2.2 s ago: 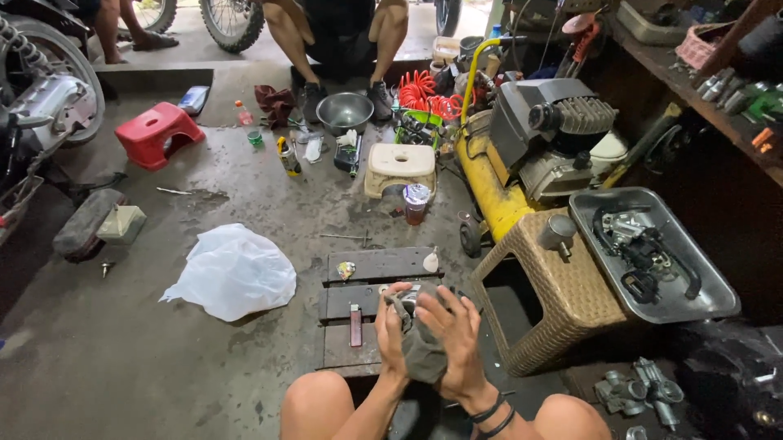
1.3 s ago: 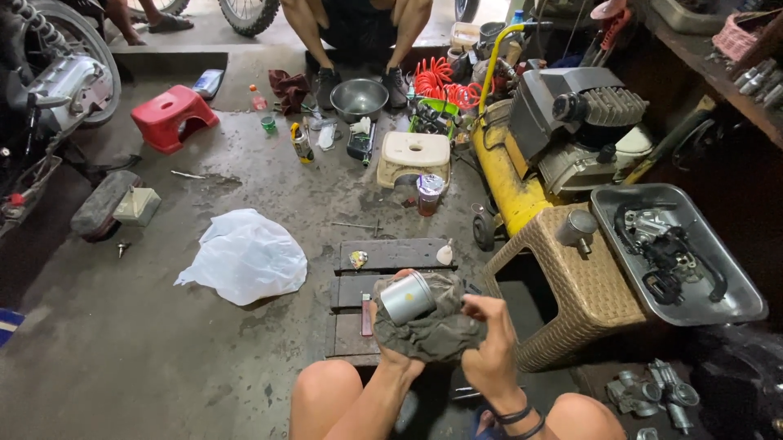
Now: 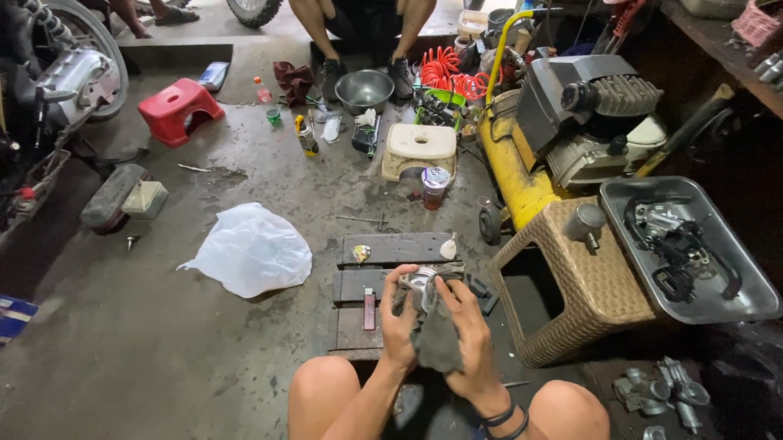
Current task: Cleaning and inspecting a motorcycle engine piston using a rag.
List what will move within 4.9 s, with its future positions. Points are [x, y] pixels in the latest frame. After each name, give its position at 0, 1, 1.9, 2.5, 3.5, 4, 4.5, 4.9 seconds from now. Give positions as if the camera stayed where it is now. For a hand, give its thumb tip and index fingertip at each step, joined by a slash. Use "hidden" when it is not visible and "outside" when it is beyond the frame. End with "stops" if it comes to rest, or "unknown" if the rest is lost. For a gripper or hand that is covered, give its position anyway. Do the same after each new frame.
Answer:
silver engine piston: [420, 287] [407, 292] [296, 332] [354, 309] [460, 350] [453, 322] [449, 351] [452, 342]
dirty grey rag: [437, 332] [422, 332] [321, 372] [362, 358] [492, 353] [468, 331] [463, 314] [462, 312]
left hand: [416, 293]/[414, 270] [397, 296]/[399, 276] [287, 344]/[289, 321] [335, 312]/[345, 291] [449, 336]/[467, 331] [436, 319]/[454, 302] [430, 317]/[445, 319] [427, 318]/[436, 313]
right hand: [430, 334]/[434, 284] [414, 323]/[418, 289] [317, 379]/[307, 340] [365, 370]/[369, 313] [489, 352]/[476, 315] [481, 329]/[471, 313] [472, 313]/[460, 303] [469, 307]/[452, 316]

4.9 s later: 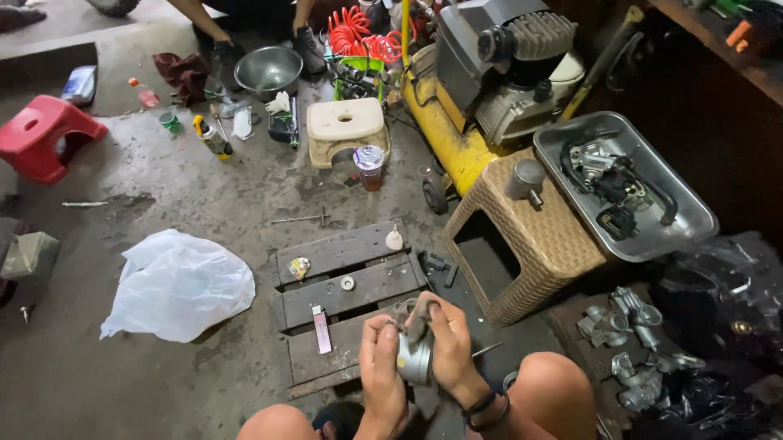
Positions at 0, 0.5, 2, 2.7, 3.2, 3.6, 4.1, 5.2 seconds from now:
silver engine piston: [414, 357] [429, 355] [389, 353] [363, 352] [360, 345] [374, 343] [377, 335] [370, 330]
dirty grey rag: [418, 320] [431, 311] [389, 320] [399, 352] [398, 354] [408, 341] [412, 342] [412, 329]
left hand: [384, 333]/[394, 324] [406, 337]/[398, 322] [372, 339]/[370, 333] [325, 332]/[361, 323] [326, 321]/[358, 317] [334, 318]/[360, 314] [343, 312]/[365, 311] [341, 314]/[365, 302]
right hand: [423, 318]/[408, 331] [442, 299]/[418, 289] [415, 304]/[398, 275] [428, 297]/[393, 297] [414, 357]/[406, 342] [404, 350]/[402, 336] [408, 342]/[408, 329] [432, 316]/[423, 303]

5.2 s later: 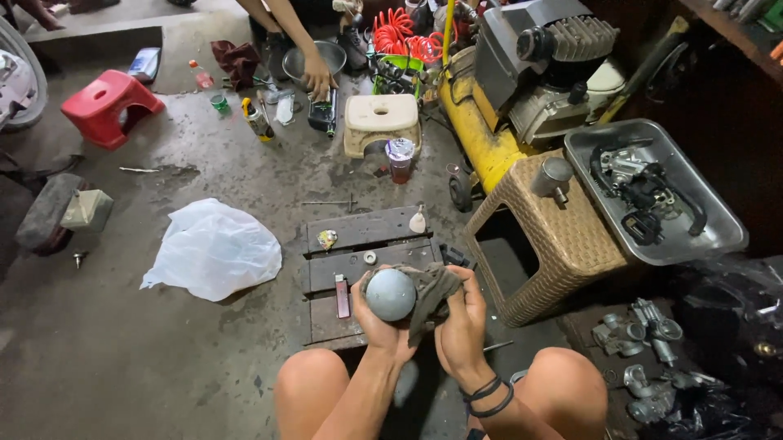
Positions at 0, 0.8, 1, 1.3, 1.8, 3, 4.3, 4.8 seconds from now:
silver engine piston: [390, 295] [385, 290] [391, 293] [392, 293] [391, 295] [403, 302] [400, 296] [407, 299]
dirty grey rag: [429, 296] [411, 309] [416, 310] [413, 310] [424, 302] [437, 300] stops
left hand: [364, 277]/[388, 268] [355, 277]/[375, 275] [363, 276]/[380, 282] [369, 277]/[382, 286] [368, 272]/[396, 269] [372, 271]/[404, 272] [367, 274]/[391, 269] [372, 276]/[395, 272]
right hand: [449, 285]/[442, 273] [404, 307]/[400, 295] [406, 299]/[408, 290] [411, 305]/[410, 294] [443, 309]/[436, 292] [450, 310]/[448, 295] [430, 310]/[430, 301] [440, 299]/[439, 290]

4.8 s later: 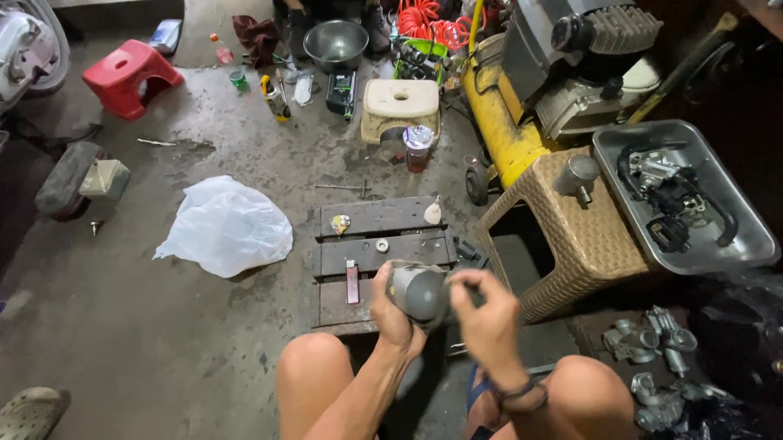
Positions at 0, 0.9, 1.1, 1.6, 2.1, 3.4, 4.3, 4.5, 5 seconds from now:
silver engine piston: [418, 293] [386, 279] [365, 280] [359, 297] [325, 327] [268, 318] [338, 312] [373, 300] [413, 283]
dirty grey rag: [449, 299] [444, 277] [442, 279] [394, 317] [358, 337] [346, 318] [377, 327] [410, 318] [442, 281]
left hand: [384, 269]/[408, 265] [348, 270]/[374, 260] [327, 278]/[352, 265] [321, 284]/[360, 271] [284, 331]/[313, 308] [220, 326]/[249, 301] [300, 302]/[330, 289] [335, 285]/[366, 276] [388, 271]/[407, 258]
right hand: [453, 296]/[452, 286] [488, 291]/[494, 262] [531, 275]/[539, 247] [410, 339]/[404, 289] [366, 320]/[358, 299] [386, 282]/[379, 291] [372, 325]/[368, 310] [408, 314]/[409, 301] [447, 296]/[440, 272]

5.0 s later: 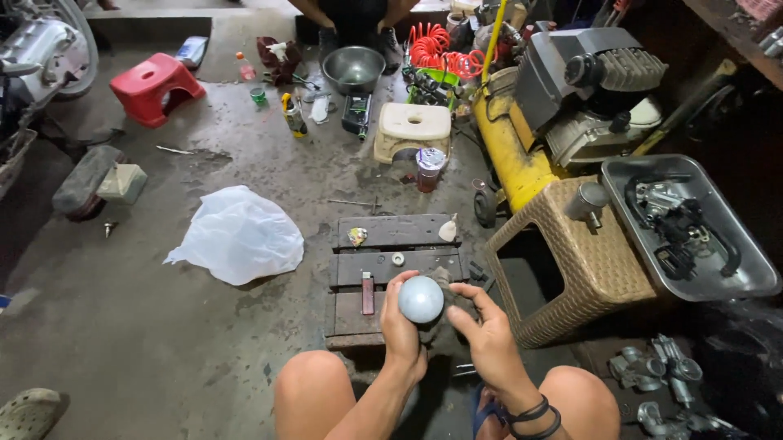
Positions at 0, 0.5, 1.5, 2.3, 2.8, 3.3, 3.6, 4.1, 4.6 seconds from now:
silver engine piston: [421, 299] [437, 291] [452, 290] [436, 308] [436, 310] [412, 304] [425, 299] [435, 298] [435, 298]
dirty grey rag: [450, 299] [457, 336] [472, 319] [452, 335] [470, 302] [445, 290] [497, 283] [507, 298] [449, 324]
left hand: [397, 287]/[416, 274] [406, 309]/[419, 284] [467, 346]/[415, 271] [420, 320]/[410, 271] [433, 340]/[394, 276] [430, 329]/[394, 278] [433, 322]/[418, 276] [468, 330]/[446, 270] [421, 316]/[429, 308]
right hand: [455, 315]/[448, 291] [458, 303]/[451, 270] [489, 294]/[464, 282] [463, 292]/[440, 286] [486, 282]/[474, 286] [448, 298]/[445, 283] [508, 278]/[506, 268] [523, 299]/[519, 284] [460, 332]/[454, 309]

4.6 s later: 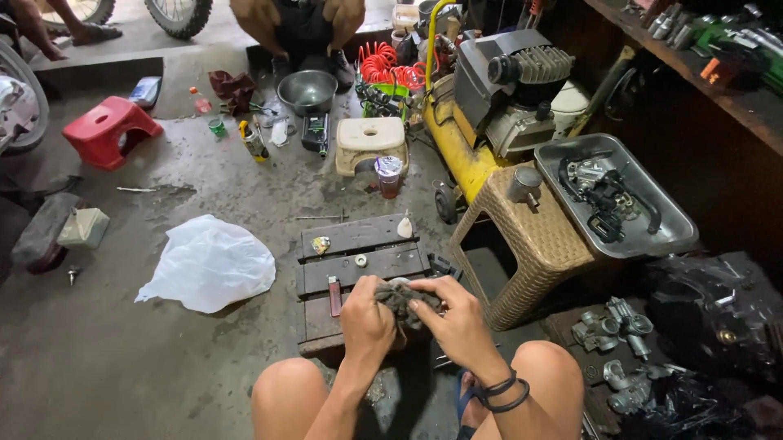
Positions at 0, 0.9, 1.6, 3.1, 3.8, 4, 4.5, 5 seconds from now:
dirty grey rag: [406, 303] [440, 274] [445, 284] [645, 350] [635, 374] [612, 359] hidden hidden
left hand: [381, 300]/[388, 291] [396, 278]/[389, 258] [433, 303]/[437, 286] [456, 326]/[468, 295] [418, 328]/[426, 312] [440, 325]/[448, 313] [467, 319]/[474, 308] [374, 320]/[382, 305]
right hand: [415, 308]/[408, 287] [466, 292]/[467, 277] [461, 284]/[443, 267] [688, 399]/[645, 334] [663, 358]/[649, 357] [646, 346]/[622, 353] [715, 342]/[650, 297] [604, 311]/[573, 280]

